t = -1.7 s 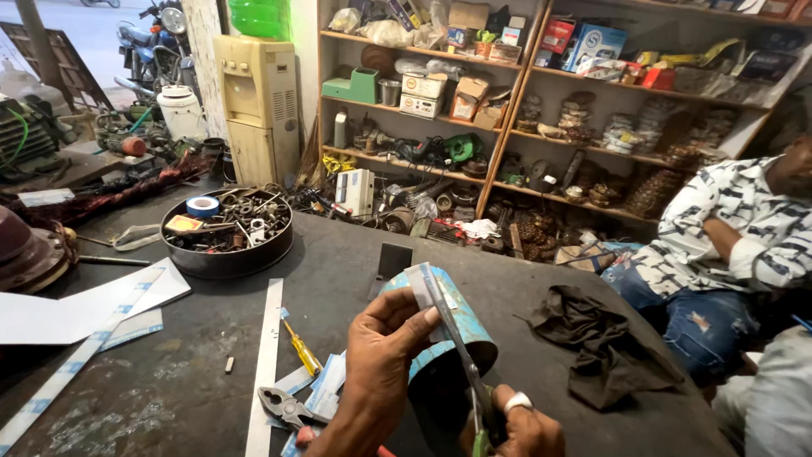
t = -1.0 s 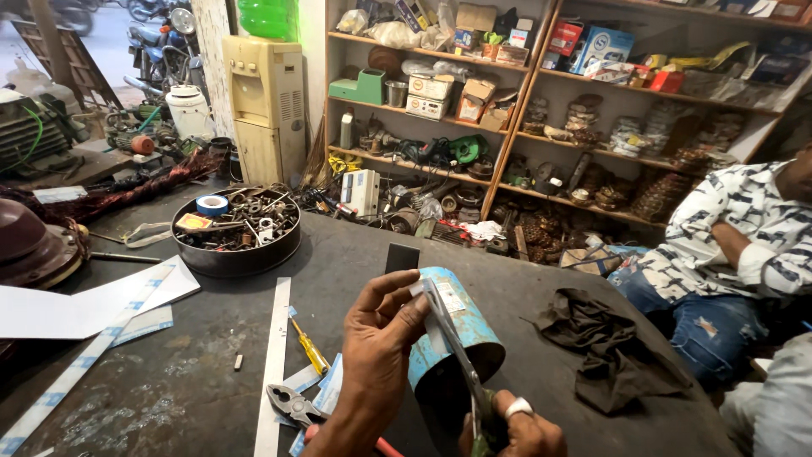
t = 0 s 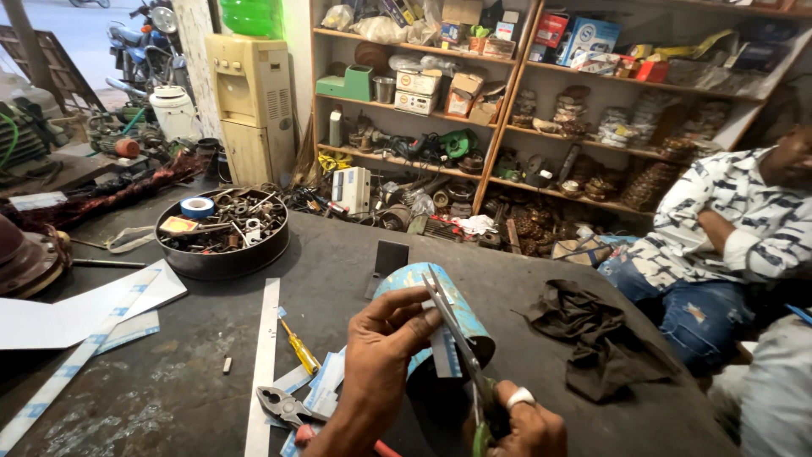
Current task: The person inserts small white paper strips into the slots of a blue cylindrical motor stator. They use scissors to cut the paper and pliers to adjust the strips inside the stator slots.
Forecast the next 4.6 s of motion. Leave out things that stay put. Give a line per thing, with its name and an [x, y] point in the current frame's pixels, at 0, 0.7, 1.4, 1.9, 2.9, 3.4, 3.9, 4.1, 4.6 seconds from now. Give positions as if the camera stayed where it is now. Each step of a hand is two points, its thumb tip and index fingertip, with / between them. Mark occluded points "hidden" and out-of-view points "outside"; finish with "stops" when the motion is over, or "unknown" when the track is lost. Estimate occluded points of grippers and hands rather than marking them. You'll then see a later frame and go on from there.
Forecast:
blue cylindrical motor stator: [441, 328] [441, 328] [441, 328] [441, 328] [418, 340] stops
green-handled scissors: [471, 368] [496, 369] [525, 359] [543, 364] stops
small white paper strip: [443, 345] [459, 381] [494, 362] [484, 361] hidden hidden hidden hidden hidden
left hand: [436, 318]/[436, 296] [464, 355]/[473, 334] [465, 347]/[464, 340] [474, 352]/[471, 348] [398, 298]/[375, 292] [395, 299]/[370, 296] stops
right hand: [479, 401]/[492, 389] [482, 381]/[516, 372] [500, 400]/[519, 346] [489, 377]/[494, 346] [445, 387]/[460, 381] [436, 380]/[448, 376] [434, 390]/[452, 374] [430, 388]/[459, 366] [430, 403]/[454, 375]

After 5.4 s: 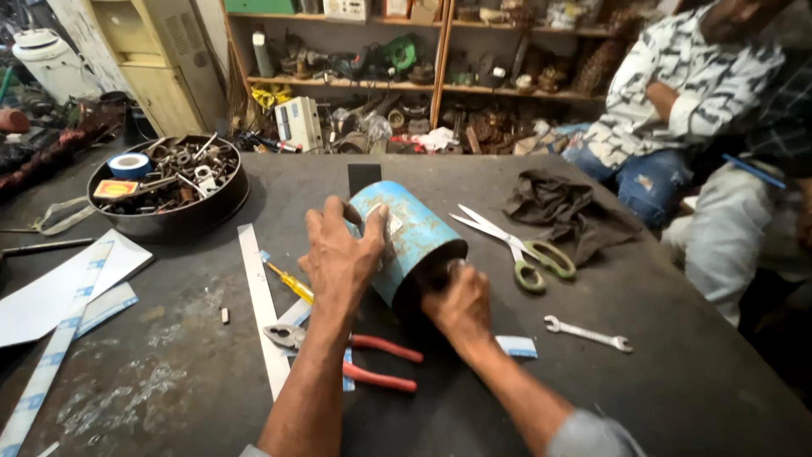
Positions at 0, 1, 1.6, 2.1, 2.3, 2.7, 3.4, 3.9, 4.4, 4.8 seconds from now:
blue cylindrical motor stator: [407, 244] [407, 246] [406, 243] [472, 261] [468, 255] [460, 261] [456, 259] [459, 248] [414, 235] [405, 243]
left hand: [380, 209]/[348, 216] [383, 211]/[338, 197] [385, 212]/[352, 199] [479, 251]/[464, 212] [487, 275]/[412, 190] [462, 328]/[410, 234] [461, 320]/[410, 244] [425, 246]/[412, 229] [359, 215]/[370, 226] [345, 219]/[358, 223]
right hand: [424, 289]/[448, 263] [426, 279]/[434, 283] [464, 251]/[438, 266] [507, 229]/[466, 232] [504, 233]/[469, 236] [504, 230]/[466, 236] [500, 228]/[462, 237] [506, 226]/[459, 233] [438, 287]/[436, 253] [432, 306]/[455, 256]

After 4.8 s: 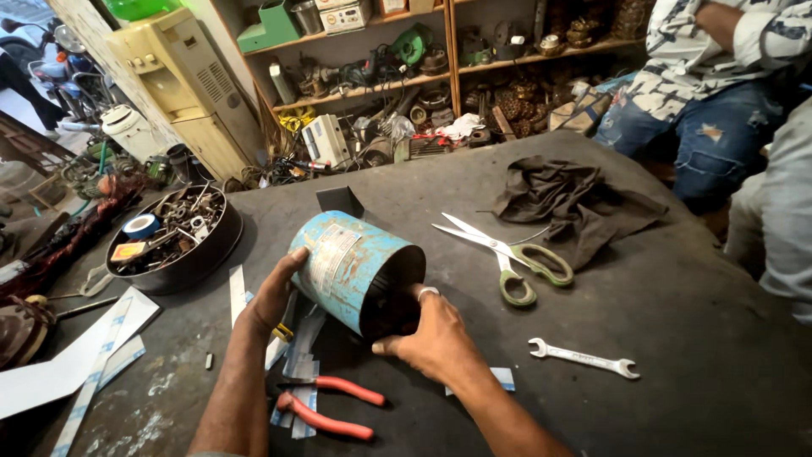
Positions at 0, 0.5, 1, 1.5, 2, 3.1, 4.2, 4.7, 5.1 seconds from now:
blue cylindrical motor stator: [359, 273] [361, 273] [357, 274] [365, 277] [336, 268] [307, 252] [358, 265] [339, 278] [335, 278]
small white paper strip: [496, 380] [496, 380] [496, 380] [496, 380] [457, 381] [418, 272] hidden hidden hidden
left hand: [299, 253]/[326, 251] [296, 257]/[323, 259] [290, 260]/[317, 261] [304, 261]/[327, 257] [318, 254]/[291, 208] [357, 279]/[366, 272] [343, 280]/[365, 270] [341, 275]/[344, 281] [338, 275]/[342, 283]
right hand: [380, 345]/[416, 282] [380, 349]/[402, 309] [373, 367]/[389, 306] [384, 372]/[382, 301] [445, 395]/[439, 362] [438, 289]/[420, 262] [402, 301]/[416, 288] [385, 300]/[402, 296] [376, 305]/[384, 301]

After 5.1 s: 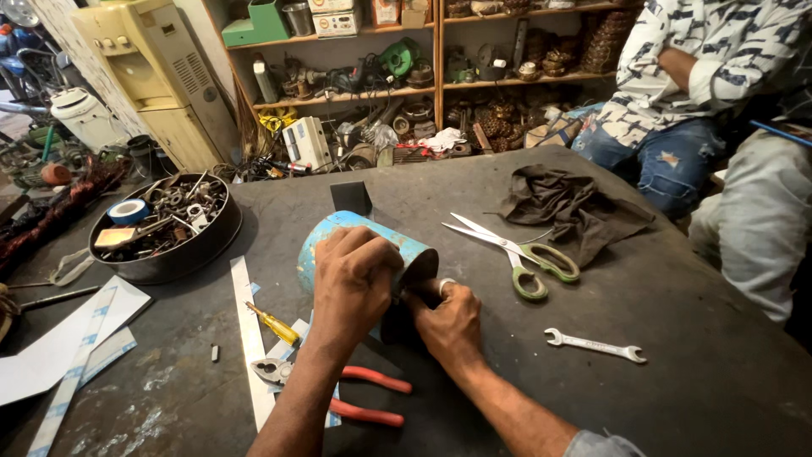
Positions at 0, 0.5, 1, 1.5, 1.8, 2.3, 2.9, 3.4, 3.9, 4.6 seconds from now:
blue cylindrical motor stator: [374, 264] [368, 267] [374, 263] [373, 264] [373, 264] [372, 262] [372, 262] [375, 270] [355, 278] [340, 283]
left hand: [389, 259]/[394, 265] [383, 262]/[390, 268] [386, 261]/[392, 266] [384, 263]/[392, 266] [384, 264]/[392, 267] [387, 261]/[393, 265] [388, 259]/[394, 263] [312, 224]/[328, 236] [314, 250]/[326, 248] [296, 270]/[299, 266]
right hand: [408, 291]/[412, 288] [419, 294]/[420, 280] [417, 302]/[419, 287] [417, 302]/[417, 295] [417, 309]/[424, 297] [407, 297]/[414, 288] [410, 304]/[419, 294] [432, 307]/[434, 297] [429, 301]/[433, 280] [433, 295]/[433, 287]

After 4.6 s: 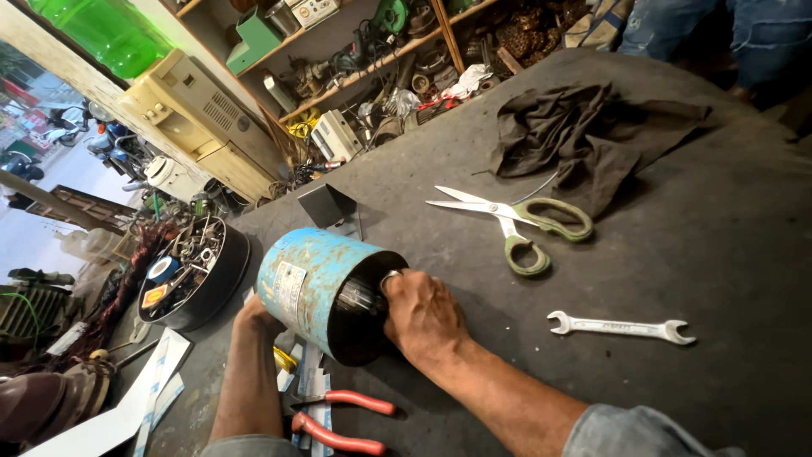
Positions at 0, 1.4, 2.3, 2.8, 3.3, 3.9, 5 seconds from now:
left hand: [301, 286]/[307, 281] [317, 292]/[321, 273] [315, 297]/[319, 274] [314, 292]/[317, 275] [311, 287]/[317, 271] [326, 287]/[331, 268] [324, 286]/[326, 251]
right hand: [398, 301]/[395, 292] [398, 300]/[387, 280] [400, 290]/[389, 293] [395, 286]/[393, 295] [410, 318]/[393, 292] [381, 374]/[398, 319] [382, 379]/[397, 323]

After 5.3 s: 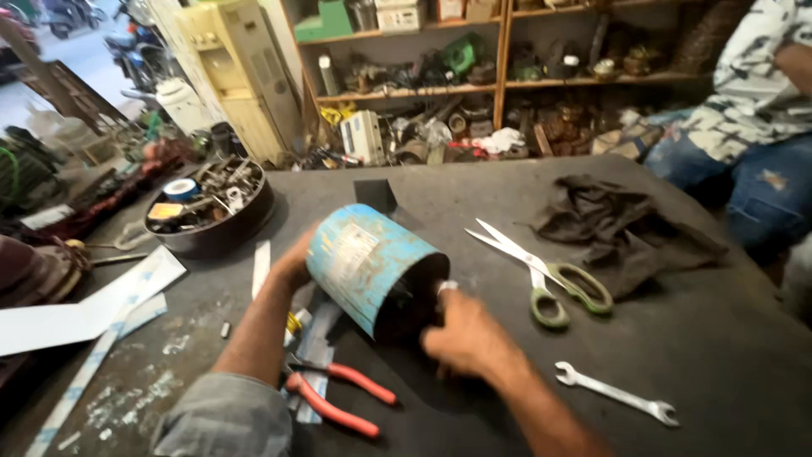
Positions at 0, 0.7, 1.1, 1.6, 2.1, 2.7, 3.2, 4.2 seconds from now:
blue cylindrical motor stator: [378, 273] [416, 302] [412, 298] [376, 290] [379, 291] [386, 272] [383, 272] [369, 273]
left hand: [351, 239]/[358, 225] [399, 341]/[378, 224] [376, 366]/[370, 241] [316, 346]/[361, 233] [330, 280]/[354, 237] [319, 233]/[357, 240] [316, 232]/[355, 238] [307, 230]/[327, 220]
right hand: [429, 325]/[437, 275] [449, 274]/[434, 224] [444, 302]/[431, 226] [416, 309]/[428, 230] [393, 305]/[419, 223] [431, 293]/[439, 224] [427, 276]/[433, 245] [419, 292]/[414, 265]

